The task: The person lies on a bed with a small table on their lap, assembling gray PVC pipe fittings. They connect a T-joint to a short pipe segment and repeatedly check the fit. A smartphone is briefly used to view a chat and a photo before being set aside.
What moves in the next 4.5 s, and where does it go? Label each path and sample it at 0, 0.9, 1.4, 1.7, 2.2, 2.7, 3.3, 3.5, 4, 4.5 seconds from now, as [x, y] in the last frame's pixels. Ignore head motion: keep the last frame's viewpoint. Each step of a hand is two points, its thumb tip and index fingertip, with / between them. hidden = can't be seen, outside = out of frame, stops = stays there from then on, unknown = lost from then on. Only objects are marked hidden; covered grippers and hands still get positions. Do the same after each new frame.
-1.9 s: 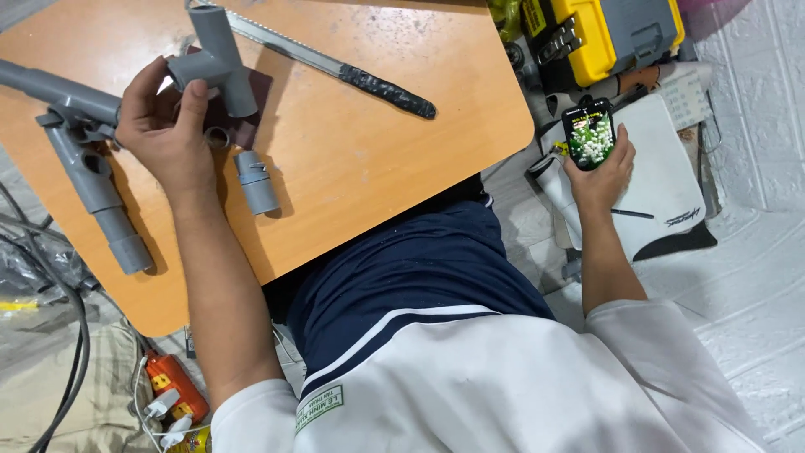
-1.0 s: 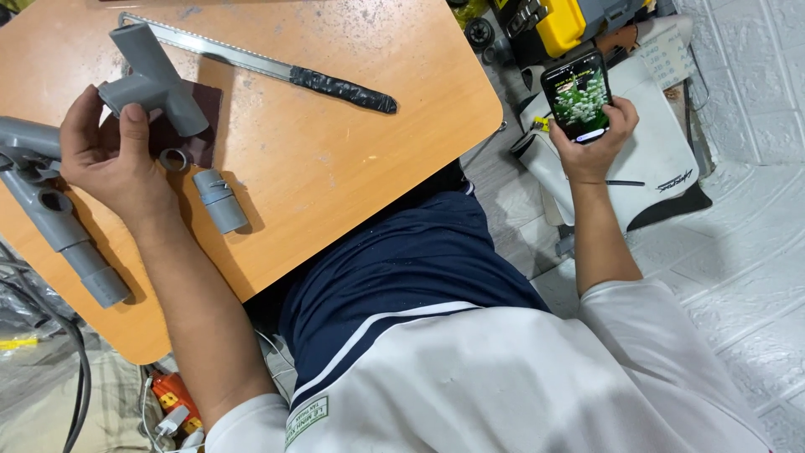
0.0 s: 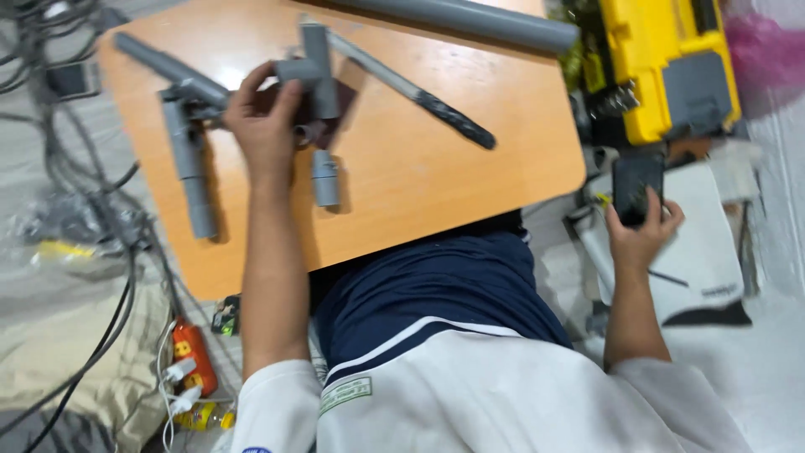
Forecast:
gray PVC T-joint: [314, 72] [297, 58] [326, 80] [365, 69] [365, 67] [360, 65] [344, 86] [347, 89] [354, 87] [354, 89]
black smartphone: [638, 187] [620, 203] [610, 212] stops
small gray PVC pipe ring: [301, 133] [301, 133] hidden hidden hidden hidden [304, 105] [306, 107] [311, 109] [315, 115]
left hand: [295, 83]/[274, 65] [270, 81]/[264, 65] [311, 110]/[290, 82] [316, 130]/[302, 118] [328, 133]/[313, 127] [307, 101]/[300, 94] [310, 101]/[303, 84] [314, 105]/[302, 85] [325, 119]/[307, 90] [327, 125]/[311, 97]
right hand: [613, 204]/[648, 190] [621, 141]/[626, 142] [317, 107]/[333, 53] [355, 93]/[373, 49] [354, 86]/[370, 46] [350, 89]/[368, 49] [339, 111]/[351, 66] [337, 117]/[345, 75] [350, 102]/[353, 89] [348, 103]/[353, 98]

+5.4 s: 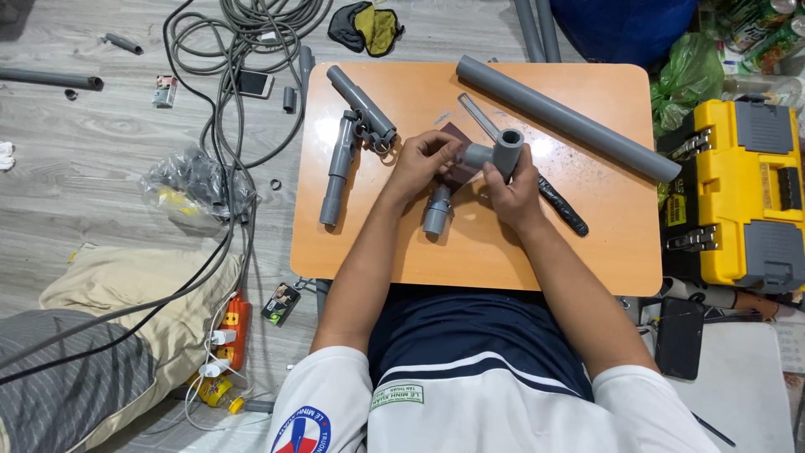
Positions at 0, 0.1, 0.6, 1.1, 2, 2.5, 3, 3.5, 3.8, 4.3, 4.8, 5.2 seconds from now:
left hand: [459, 143]/[461, 142] [464, 149]/[462, 140] [467, 169]/[464, 146] [465, 166]/[463, 144] [466, 159]/[466, 142] [468, 170]/[465, 143] [468, 170]/[465, 142] [468, 168]/[465, 141] [467, 168]/[465, 142] [467, 159]/[469, 140] [467, 166]/[467, 139] [468, 169]/[467, 143]

